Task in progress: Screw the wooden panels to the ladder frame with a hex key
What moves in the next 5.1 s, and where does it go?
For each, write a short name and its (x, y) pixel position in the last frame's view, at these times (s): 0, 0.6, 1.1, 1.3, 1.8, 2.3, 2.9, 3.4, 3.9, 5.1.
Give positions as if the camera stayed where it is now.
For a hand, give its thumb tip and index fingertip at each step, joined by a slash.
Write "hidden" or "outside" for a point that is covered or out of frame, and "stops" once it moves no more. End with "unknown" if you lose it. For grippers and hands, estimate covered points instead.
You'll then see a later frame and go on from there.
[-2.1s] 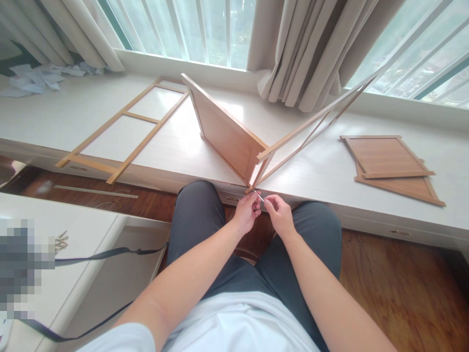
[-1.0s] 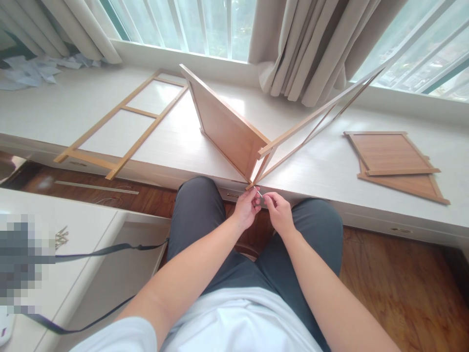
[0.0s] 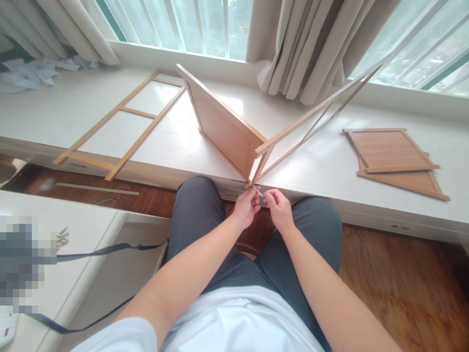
right hand: (267, 193)/(264, 196) (261, 201)/(262, 197) (260, 199)/(262, 197) (263, 196)/(262, 197) (265, 194)/(263, 199) (260, 199)/(264, 196) stops

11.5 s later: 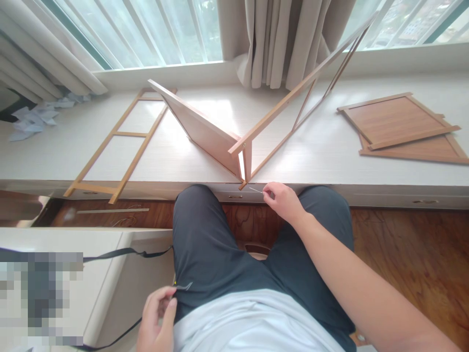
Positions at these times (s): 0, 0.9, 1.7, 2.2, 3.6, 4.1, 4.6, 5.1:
right hand: (267, 194)/(265, 197) (260, 193)/(261, 195) (258, 195)/(260, 194) (257, 196)/(258, 194) (255, 195)/(258, 194) (255, 197)/(257, 194) (255, 195)/(256, 194) (255, 192)/(257, 194)

